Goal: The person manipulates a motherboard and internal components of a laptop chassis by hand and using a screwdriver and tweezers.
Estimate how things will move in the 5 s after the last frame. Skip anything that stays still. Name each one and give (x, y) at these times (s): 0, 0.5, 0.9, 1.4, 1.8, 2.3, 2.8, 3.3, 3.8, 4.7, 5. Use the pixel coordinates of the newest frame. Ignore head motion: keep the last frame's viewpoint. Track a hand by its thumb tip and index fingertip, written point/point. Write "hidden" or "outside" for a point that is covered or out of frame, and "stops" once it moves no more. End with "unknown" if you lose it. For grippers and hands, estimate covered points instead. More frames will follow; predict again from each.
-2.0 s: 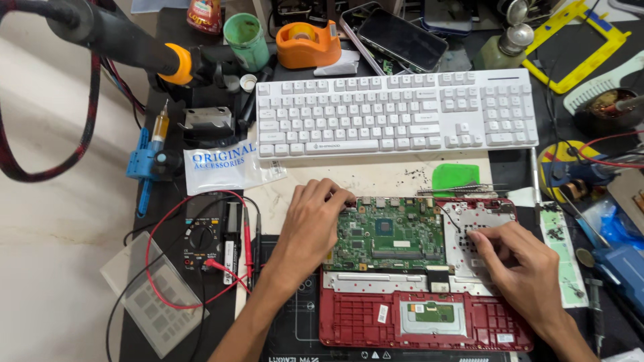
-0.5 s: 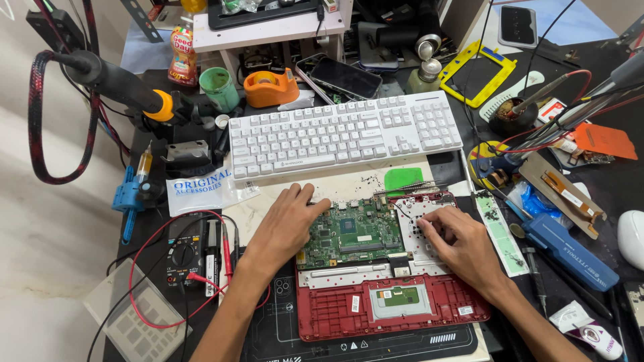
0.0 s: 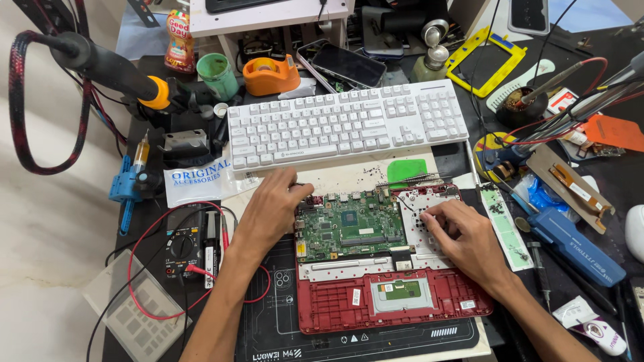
left hand: (294, 201)/(311, 186) (310, 203)/(313, 198) (314, 205)/(315, 200) (302, 208)/(321, 196) (303, 201)/(321, 194) (309, 202)/(316, 199) (314, 204)/(318, 199) (307, 196)/(316, 200) (303, 202)/(316, 195) (303, 209)/(310, 198) (312, 213)/(314, 202)

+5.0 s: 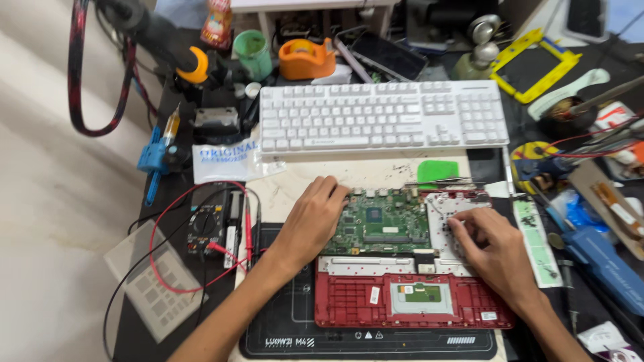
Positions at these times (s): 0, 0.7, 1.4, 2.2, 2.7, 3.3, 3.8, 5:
left hand: (341, 204)/(345, 193) (328, 214)/(341, 201) (324, 215)/(341, 197) (333, 210)/(337, 201) (334, 207)/(336, 202) (335, 209)/(335, 203) (333, 214)/(339, 202) (328, 222)/(336, 214)

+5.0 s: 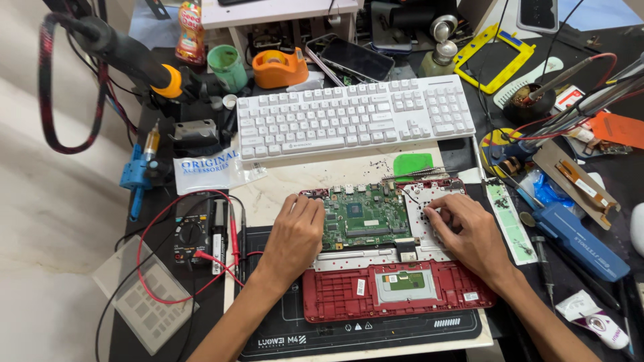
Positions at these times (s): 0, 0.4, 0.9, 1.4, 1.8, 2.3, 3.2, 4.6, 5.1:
left hand: (309, 224)/(316, 215) (309, 221)/(317, 204) (298, 211)/(307, 192) (303, 209)/(300, 190) stops
right hand: (428, 215)/(432, 208) (426, 215)/(430, 209) (432, 221)/(435, 211) (455, 213)/(470, 198) (455, 211)/(467, 197) (450, 217)/(464, 204) (441, 232)/(458, 207) (439, 235)/(457, 213) (448, 235)/(460, 209)

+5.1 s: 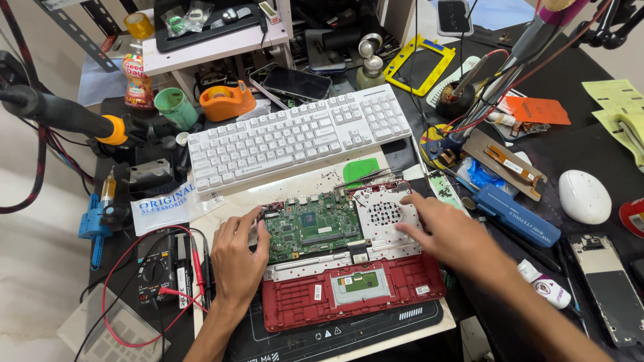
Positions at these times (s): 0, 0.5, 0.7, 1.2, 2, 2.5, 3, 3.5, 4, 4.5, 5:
left hand: (261, 224)/(258, 210) (314, 229)/(315, 207) (372, 242)/(377, 217) (444, 270)/(436, 222) (366, 216)/(402, 196) (353, 212)/(343, 166) (344, 251)/(344, 173) (349, 252)/(369, 178) (558, 344)/(616, 310) outside outside
right hand: (397, 227)/(405, 201) (538, 184)/(533, 162) (536, 208)/(545, 188) (502, 228)/(516, 193) (498, 226)/(521, 201) (496, 222)/(522, 200) (500, 224)/(527, 208) (498, 219)/(519, 201) outside outside outside

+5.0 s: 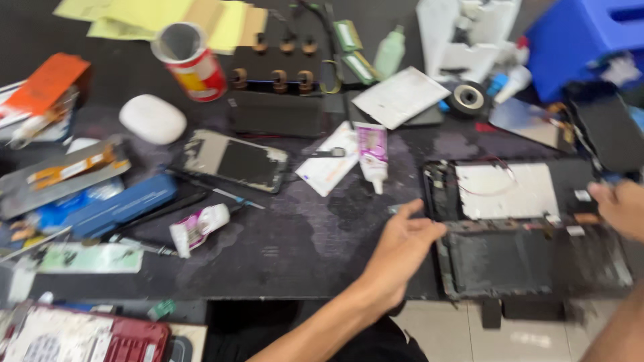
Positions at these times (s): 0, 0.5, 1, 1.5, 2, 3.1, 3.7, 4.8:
black laptop bottom cover with battery: (525, 227) (474, 213) (289, 192) (254, 202) (251, 206) (265, 207) (255, 200) (255, 200)
black plate with silver foil: (523, 192) (477, 174) (268, 168) (242, 178) (222, 190) (213, 196) (283, 183) hidden
pair of black laptop speakers joined by a wire: (463, 186) (410, 182) (389, 196) (364, 213) (385, 213) (385, 249) (385, 249) hidden
left hand: (444, 230)/(422, 204) (388, 224)/(378, 197) (162, 206)/(168, 184) (140, 216)/(146, 192) (137, 223)/(143, 197) (196, 197)/(179, 166) (266, 224)/(212, 150) (308, 273)/(293, 212)
right hand: (581, 186)/(595, 195) (501, 163)/(515, 166) (356, 164)/(368, 160) (354, 189)/(349, 166) (401, 227)/(404, 208) (363, 182)/(370, 149) (341, 211)/(343, 109) unknown

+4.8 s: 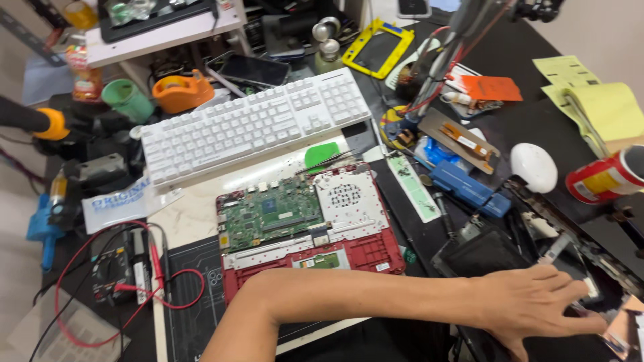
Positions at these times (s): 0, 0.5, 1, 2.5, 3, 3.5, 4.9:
left hand: (517, 359)/(604, 323) (526, 345)/(610, 307) (560, 359)/(612, 301) outside outside (427, 297)/(438, 306) (225, 255)/(233, 251)

